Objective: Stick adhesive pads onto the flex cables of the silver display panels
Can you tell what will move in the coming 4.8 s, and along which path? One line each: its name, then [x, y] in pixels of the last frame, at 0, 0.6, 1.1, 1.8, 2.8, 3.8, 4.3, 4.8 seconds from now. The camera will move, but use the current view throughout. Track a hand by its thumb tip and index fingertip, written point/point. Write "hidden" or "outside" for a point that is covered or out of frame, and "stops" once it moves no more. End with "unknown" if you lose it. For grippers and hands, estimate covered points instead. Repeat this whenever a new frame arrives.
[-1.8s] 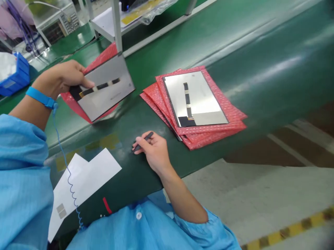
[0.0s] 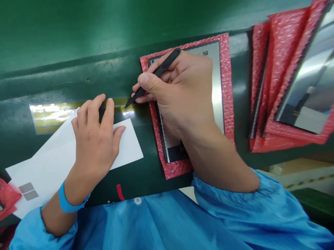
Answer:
black tweezers: [153, 78] [209, 80] hidden outside outside [263, 125] [281, 125] [207, 151]
silver display panel on red bubble wrap: [189, 104] [189, 104] [189, 104] [189, 104] [207, 94] [189, 94] [186, 92] [193, 108]
white backing sheet with gray pads: [78, 165] [77, 158] stops
small yellow tape piece: [122, 109] [136, 113] [145, 132] [163, 138] [224, 142] [194, 142] [179, 141] [186, 150]
left hand: [118, 125]/[115, 101] [126, 124]/[123, 109] [167, 142]/[168, 146] [191, 152]/[193, 156] [205, 152]/[189, 137] [177, 155]/[190, 142] [176, 155]/[195, 147] [174, 170]/[181, 155]
right hand: [132, 71]/[147, 81] [197, 58]/[192, 79] unknown

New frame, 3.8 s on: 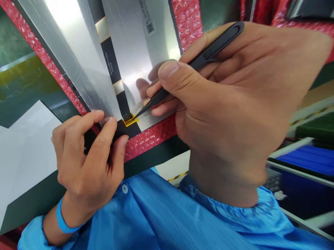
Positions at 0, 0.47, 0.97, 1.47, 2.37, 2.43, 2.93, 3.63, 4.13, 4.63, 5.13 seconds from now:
black tweezers: [189, 69] [225, 56] [68, 159] outside outside outside outside [158, 71] [154, 64] [148, 65] [146, 65]
silver display panel on red bubble wrap: [112, 49] [109, 47] [124, 70] [121, 93] [121, 93] [121, 93] [121, 93] [100, 58] [104, 52] [111, 57] [111, 59]
white backing sheet with gray pads: [23, 163] [23, 163] [23, 163] [51, 168] [66, 178] [67, 178] [70, 172] [50, 173] stops
plain white backing sheet: [29, 122] [29, 122] [29, 122] [4, 185] [31, 160] [32, 158] [39, 145] [25, 135] stops
small yellow tape piece: [131, 121] [130, 119] [136, 129] [135, 130] [134, 131] [134, 131] [134, 131] [134, 131] hidden hidden hidden
gray adhesive pad: outside outside outside outside outside outside outside [129, 133] [128, 132] [123, 128] [124, 128]
left hand: [120, 141]/[123, 123] [121, 141]/[134, 126] [114, 163]/[124, 141] [24, 206]/[15, 189] [34, 207]/[7, 188] [34, 207]/[8, 188] [29, 211]/[5, 187] [100, 174]/[100, 163] [120, 151]/[124, 136] [121, 150]/[127, 133] [122, 151]/[127, 134]
right hand: [146, 55]/[173, 83] [174, 47]/[193, 64] unknown

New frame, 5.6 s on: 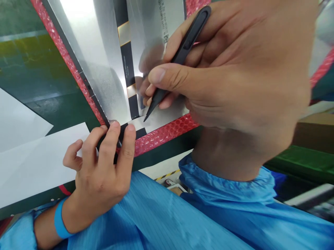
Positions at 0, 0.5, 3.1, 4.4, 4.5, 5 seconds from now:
black tweezers: [177, 63] [231, 47] hidden outside outside outside
silver display panel on red bubble wrap: [126, 54] [118, 44] outside stops
white backing sheet with gray pads: [39, 165] [39, 165] [39, 165] [80, 139] [80, 142] [64, 160]
plain white backing sheet: [18, 122] [18, 122] [18, 122] [48, 119] [49, 121] [31, 141]
left hand: [117, 148]/[131, 129] [139, 149]/[144, 118] unknown
right hand: [128, 67]/[166, 77] [198, 38]/[225, 45] unknown

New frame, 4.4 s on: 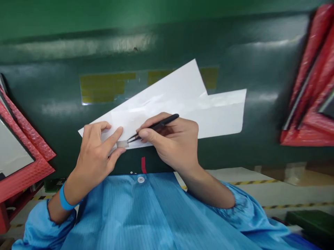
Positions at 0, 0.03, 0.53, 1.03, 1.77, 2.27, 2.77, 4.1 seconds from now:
black tweezers: [153, 128] [155, 128] [151, 62] [146, 62] hidden hidden hidden [303, 85]
silver display panel on red bubble wrap: hidden hidden hidden hidden hidden outside hidden [246, 68]
white backing sheet with gray pads: [180, 124] [179, 125] [174, 132] stops
plain white backing sheet: [144, 108] [143, 109] [144, 116] stops
small yellow tape piece: hidden hidden [119, 91] [117, 93] outside outside hidden [222, 115]
left hand: [121, 149]/[122, 132] [120, 150]/[122, 133] [112, 102]/[110, 84] [113, 103]/[112, 86] outside outside unknown
right hand: [135, 131]/[144, 131] [138, 130]/[146, 130] [128, 54]/[136, 67] [125, 63]/[134, 70] unknown

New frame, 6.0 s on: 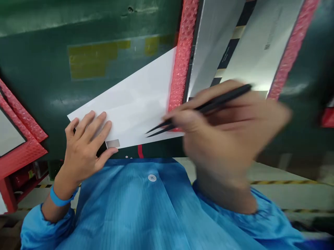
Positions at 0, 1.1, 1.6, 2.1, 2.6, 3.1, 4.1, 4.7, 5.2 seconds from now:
black tweezers: [199, 110] [139, 122] outside hidden outside [309, 31] [320, 23] [323, 24] outside
silver display panel on red bubble wrap: [240, 49] [240, 49] [240, 49] [269, 5] [253, 15] [248, 23] [247, 28] [245, 30] [249, 21]
white backing sheet with gray pads: [144, 125] [141, 120] [112, 120] stops
plain white backing sheet: [128, 101] [116, 98] [121, 86] stops
gray adhesive pad: [113, 144] [113, 140] [247, 114] [297, 78] [231, 85] [215, 92] [219, 88] [209, 98] [193, 107]
left hand: [114, 147]/[114, 125] [109, 144]/[114, 120] [127, 141]/[142, 109] [182, 103]/[202, 88] [183, 105]/[198, 89] [188, 105]/[203, 94] [186, 107]/[204, 95] [185, 110]/[208, 95] [196, 116]/[214, 97]
right hand: [149, 116]/[166, 115] [113, 134]/[130, 125] outside outside [283, 18]/[302, 30] [253, 44]/[264, 40] [262, 31]/[274, 41] [264, 32]/[277, 42] unknown

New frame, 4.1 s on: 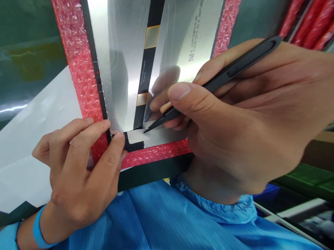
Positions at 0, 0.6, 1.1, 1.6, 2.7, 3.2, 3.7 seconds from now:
black tweezers: [212, 84] [216, 83] [239, 80] [260, 77] [212, 120] hidden hidden
silver display panel on red bubble wrap: [149, 62] [150, 62] [153, 48] [157, 35] [155, 93] hidden hidden
white backing sheet with gray pads: [31, 182] [31, 182] [31, 182] [31, 182] [31, 182] [31, 182] [71, 182]
gray adhesive pad: [137, 136] [139, 135] [136, 134] [134, 132] [152, 139] outside hidden
left hand: [115, 153]/[126, 142] [116, 153]/[131, 139] [128, 156]/[140, 138] [125, 168]/[130, 137] [143, 78]/[123, 89] unknown

